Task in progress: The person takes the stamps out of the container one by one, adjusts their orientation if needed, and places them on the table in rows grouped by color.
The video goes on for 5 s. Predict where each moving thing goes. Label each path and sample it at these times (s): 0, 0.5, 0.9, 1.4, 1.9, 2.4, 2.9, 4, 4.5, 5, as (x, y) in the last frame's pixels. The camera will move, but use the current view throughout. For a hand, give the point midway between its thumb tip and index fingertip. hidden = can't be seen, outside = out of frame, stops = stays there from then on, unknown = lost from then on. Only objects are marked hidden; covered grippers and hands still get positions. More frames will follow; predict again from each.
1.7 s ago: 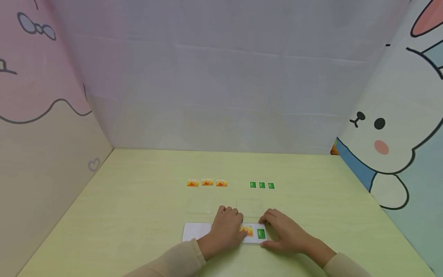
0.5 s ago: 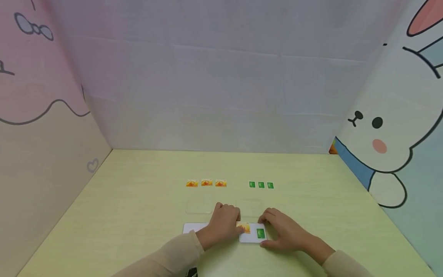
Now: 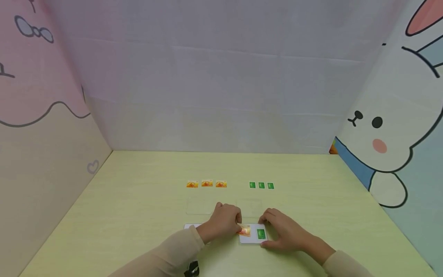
orange and yellow stamp: (244, 230) (245, 232) (245, 233) (245, 231) (244, 228) (241, 226) (238, 224) (230, 222) (223, 220) (220, 220)
left hand: (239, 227) (241, 227) (242, 228) (241, 227) (240, 222) (236, 221) (233, 219) (226, 217) (219, 216) (215, 215)

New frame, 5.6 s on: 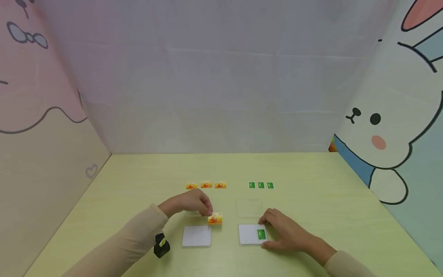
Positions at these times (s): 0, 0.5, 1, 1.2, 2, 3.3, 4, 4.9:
orange and yellow stamp: (215, 218) (211, 217) (204, 217) (202, 216) (193, 215) (186, 208) (184, 207) (181, 203)
left hand: (210, 214) (206, 213) (199, 213) (197, 213) (188, 211) (182, 205) (179, 204) (177, 201)

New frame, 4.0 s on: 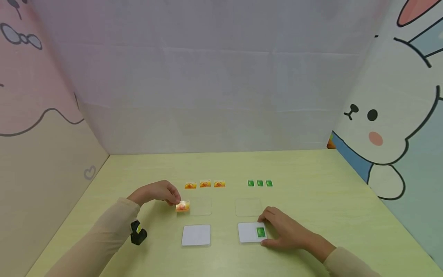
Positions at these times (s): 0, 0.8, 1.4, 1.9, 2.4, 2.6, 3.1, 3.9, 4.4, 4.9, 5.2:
orange and yellow stamp: (183, 206) (180, 203) (179, 201) (178, 200) (177, 197) (177, 196) (176, 196) (176, 195) (176, 191) stops
left hand: (178, 203) (176, 200) (175, 198) (173, 197) (173, 195) (173, 194) (171, 193) (172, 191) (171, 188) stops

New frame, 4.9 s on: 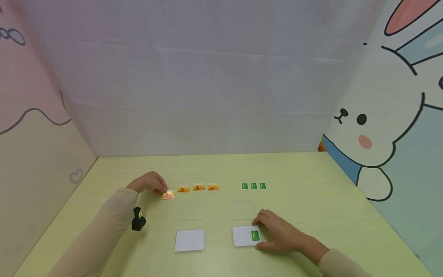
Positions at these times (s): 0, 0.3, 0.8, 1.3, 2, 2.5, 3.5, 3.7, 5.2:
left hand: (164, 192) (165, 191) (165, 189) (164, 188) (165, 188) (164, 190) (168, 196) (169, 197) (185, 210)

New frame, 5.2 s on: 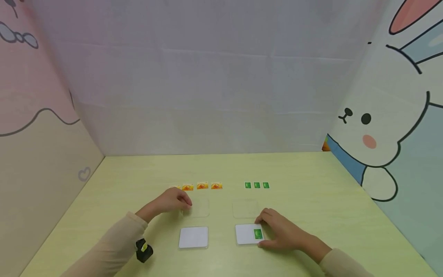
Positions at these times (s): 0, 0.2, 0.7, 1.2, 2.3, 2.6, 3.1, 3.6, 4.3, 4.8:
left hand: (189, 208) (190, 209) (193, 211) (196, 212) (206, 216) (209, 217) (215, 217) (223, 219) (231, 222) (238, 224)

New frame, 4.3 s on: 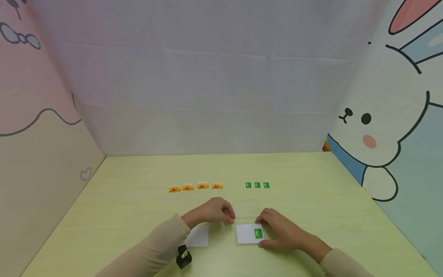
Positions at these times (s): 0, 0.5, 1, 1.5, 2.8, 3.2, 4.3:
left hand: (232, 222) (239, 223) (242, 225) (247, 227) (253, 231) (255, 232) (252, 228)

